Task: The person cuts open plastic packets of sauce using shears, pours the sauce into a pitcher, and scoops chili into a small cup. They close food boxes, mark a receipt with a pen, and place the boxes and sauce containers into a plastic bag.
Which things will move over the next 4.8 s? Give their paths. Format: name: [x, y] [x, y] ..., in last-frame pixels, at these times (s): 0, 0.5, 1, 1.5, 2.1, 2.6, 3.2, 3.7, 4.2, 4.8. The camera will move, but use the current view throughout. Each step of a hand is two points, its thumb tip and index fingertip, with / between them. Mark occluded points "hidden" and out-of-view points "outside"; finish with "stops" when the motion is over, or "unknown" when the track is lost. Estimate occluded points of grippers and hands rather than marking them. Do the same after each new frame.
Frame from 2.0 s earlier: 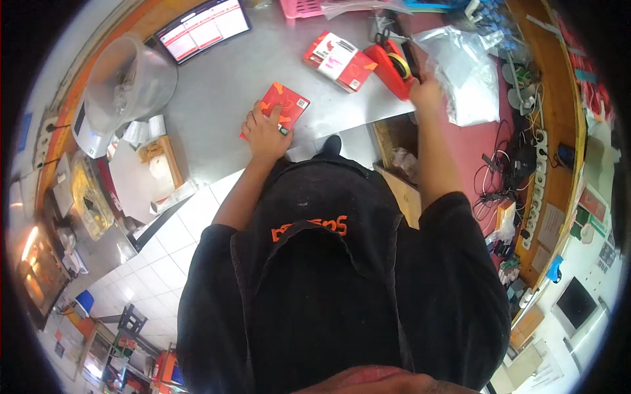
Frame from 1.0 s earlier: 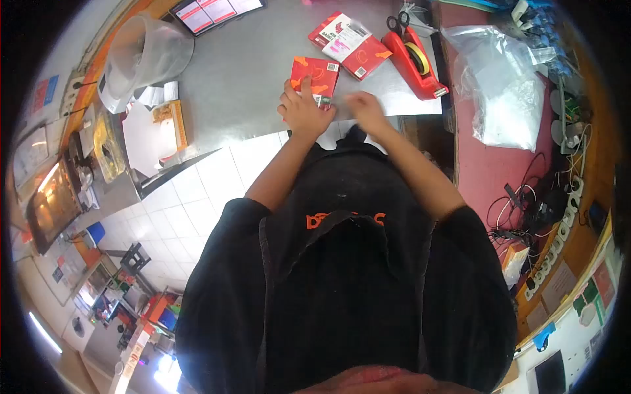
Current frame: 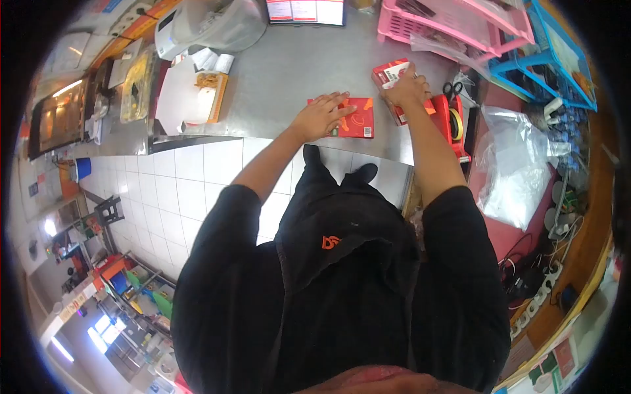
plain red food box: [344, 117] [321, 124] [369, 101] stops
red food box with white label: [399, 89] [332, 113] [410, 110] stops
open box of rice and crispy skin: [204, 98] [204, 98] [204, 98] [204, 98] [204, 98] [204, 98] [204, 98] [209, 115] [266, 100] [268, 103]
left hand: [342, 125]/[352, 108] [290, 117]/[297, 114] [335, 117]/[343, 104] [255, 112]/[249, 96] [252, 112]/[249, 98] [251, 112]/[249, 99] [210, 121]/[201, 125] [195, 137]/[191, 130] [234, 93]/[239, 105] [239, 102]/[241, 109]
right hand: [383, 91]/[413, 63] [325, 142]/[301, 95] [288, 86]/[294, 60] [280, 41]/[285, 24] [278, 37]/[286, 16] [277, 38]/[286, 17] [277, 35]/[278, 28] [309, 116]/[310, 109] [287, 84]/[289, 77] [294, 86]/[299, 81]

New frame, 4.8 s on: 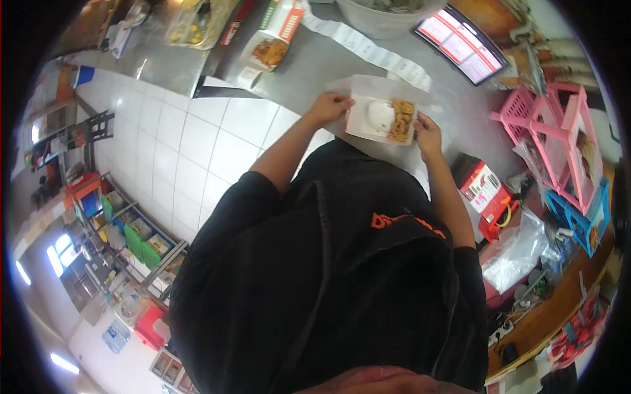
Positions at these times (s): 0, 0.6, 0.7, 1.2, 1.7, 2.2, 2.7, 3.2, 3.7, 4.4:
red food box with white label: [484, 191] [484, 191] [484, 191] [484, 191] [484, 191] [485, 190] [441, 102] [423, 115] stops
open box of rice and crispy skin: [381, 118] [382, 116] [382, 117] [387, 113] [383, 96] [383, 96] [383, 96] [383, 96] [383, 96] hidden
small green and orange chicken box: [270, 47] [270, 47] [270, 47] [283, 48] [312, 66] [312, 66] [312, 66] [312, 66] [312, 66] hidden
white order receipt: [248, 78] [254, 82] [253, 89] [258, 37] [293, 38] [500, 261] [529, 353] [547, 271] [470, 195] [463, 196]
black pen: hidden hidden hidden hidden hidden hidden hidden hidden [518, 204] [479, 206]
left hand: [353, 99]/[346, 105] [253, 76]/[246, 63] [245, 87]/[241, 74] [264, 38]/[266, 38] [289, 40]/[292, 15] [427, 280]/[501, 190] [485, 382]/[541, 309] [536, 281]/[550, 257] [462, 198]/[474, 189] [451, 192]/[467, 182]
right hand: [413, 117]/[415, 110] [409, 131]/[410, 125] [410, 133]/[410, 127] [411, 135]/[414, 131] [493, 214]/[500, 218] [495, 201]/[491, 195] [506, 189]/[521, 190] [519, 201]/[522, 202] [515, 201]/[519, 203] [475, 205]/[480, 205]

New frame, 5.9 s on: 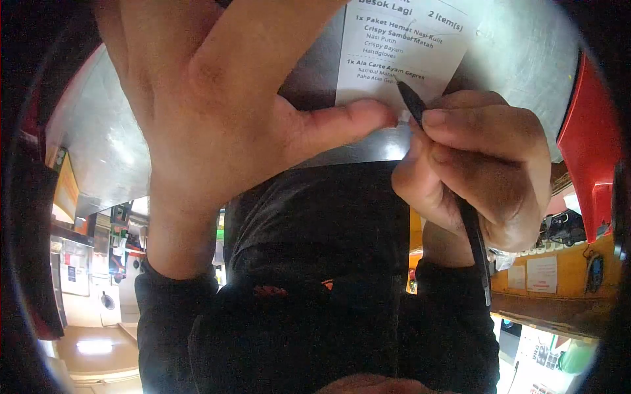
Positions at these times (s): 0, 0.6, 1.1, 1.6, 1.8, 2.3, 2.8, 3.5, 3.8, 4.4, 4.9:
black pen: [456, 182] [456, 180] [442, 173] [453, 182] [449, 204] [457, 234] hidden hidden hidden hidden hidden
right hand: [401, 140]/[446, 155] [411, 127]/[460, 153] [393, 135]/[429, 153] [417, 125]/[450, 147] [422, 145]/[454, 170] [409, 159]/[450, 187] unknown

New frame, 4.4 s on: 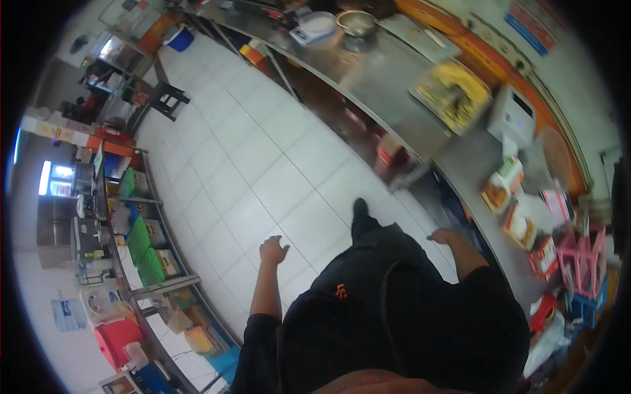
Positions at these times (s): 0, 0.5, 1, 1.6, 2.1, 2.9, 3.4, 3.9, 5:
pack of small zip bags: hidden hidden hidden [205, 1] [205, 1] outside outside outside [202, 1]
left hand: [289, 245]/[280, 235] [243, 213]/[244, 220] [168, 118]/[166, 123] [177, 89]/[178, 92] [174, 20]/[174, 19] outside outside outside [197, 0]/outside
right hand: [425, 238]/[433, 234] [253, 98]/[252, 95] [219, 61]/[222, 60] [191, 23]/[191, 22] [198, 4]/[199, 4] outside outside outside outside

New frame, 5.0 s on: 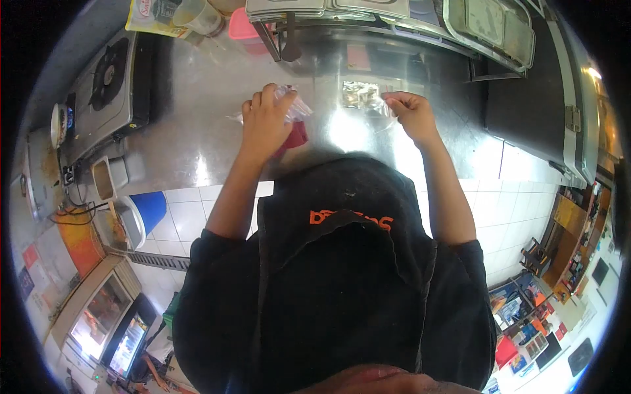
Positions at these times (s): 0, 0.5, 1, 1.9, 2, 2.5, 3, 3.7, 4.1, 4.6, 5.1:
pack of small zip bags: [284, 106] [268, 114] stops
small clear zip bag: [386, 105] [376, 123] [446, 135] [491, 158] [495, 159] [502, 167] [507, 166] [504, 159] [505, 132] [516, 125] [533, 169]
left hand: [291, 120]/[293, 93] [381, 131]/[381, 117] [454, 149]/[447, 142] [492, 167]/[490, 159] [493, 168]/[491, 162] [504, 169]/[503, 165] [500, 176]/[502, 175] [499, 173]/[500, 172] [501, 152]/[513, 150] [509, 147]/[515, 152] [527, 176]/[528, 178]
right hand: [386, 98]/[381, 96] [388, 126]/[389, 120] [441, 146]/[443, 147] [495, 154]/[493, 159] [497, 161]/[495, 166] [504, 161]/[502, 162] [507, 176]/[504, 177] [501, 173]/[497, 175] [492, 159]/[490, 157] [514, 138]/[512, 136] [538, 169]/[535, 171]

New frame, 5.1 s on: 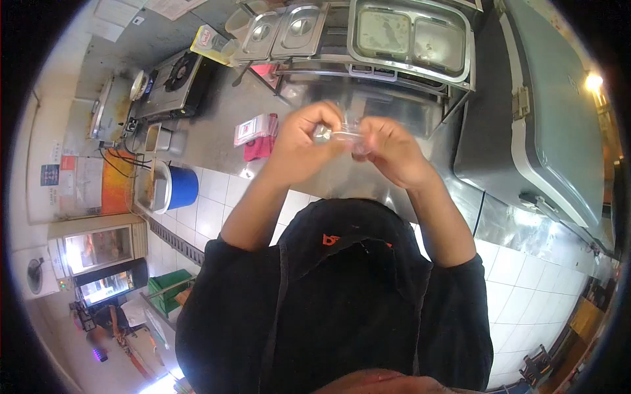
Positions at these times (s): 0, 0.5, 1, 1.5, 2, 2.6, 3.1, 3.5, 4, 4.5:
small clear zip bag: [347, 126] [277, 74] [218, 76] [198, 92] [206, 74] [213, 73] [218, 69] stops
steel pan lid: [299, 30] [299, 30] [299, 30] [262, 48] [366, 151] [312, 95] stops
long black spoon: hidden hidden hidden [294, 45] [294, 45] [298, 36] [297, 45] [314, 44] [309, 45] [326, 44]
left hand: [350, 140]/[336, 134] [273, 108]/[267, 110] [215, 97]/[201, 75] [212, 89]/[200, 75] [221, 71]/[209, 59] [226, 72]/[217, 60] [232, 70]/[222, 56] stops
right hand: [358, 125]/[365, 133] [274, 100]/[283, 101] [233, 60]/[240, 58] [258, 38]/[268, 28] [363, 146]/[372, 136] [286, 43]/[285, 34] [284, 39]/[289, 40] [322, 30]/[316, 31] [305, 33]/[304, 32] [328, 35]/[329, 33]

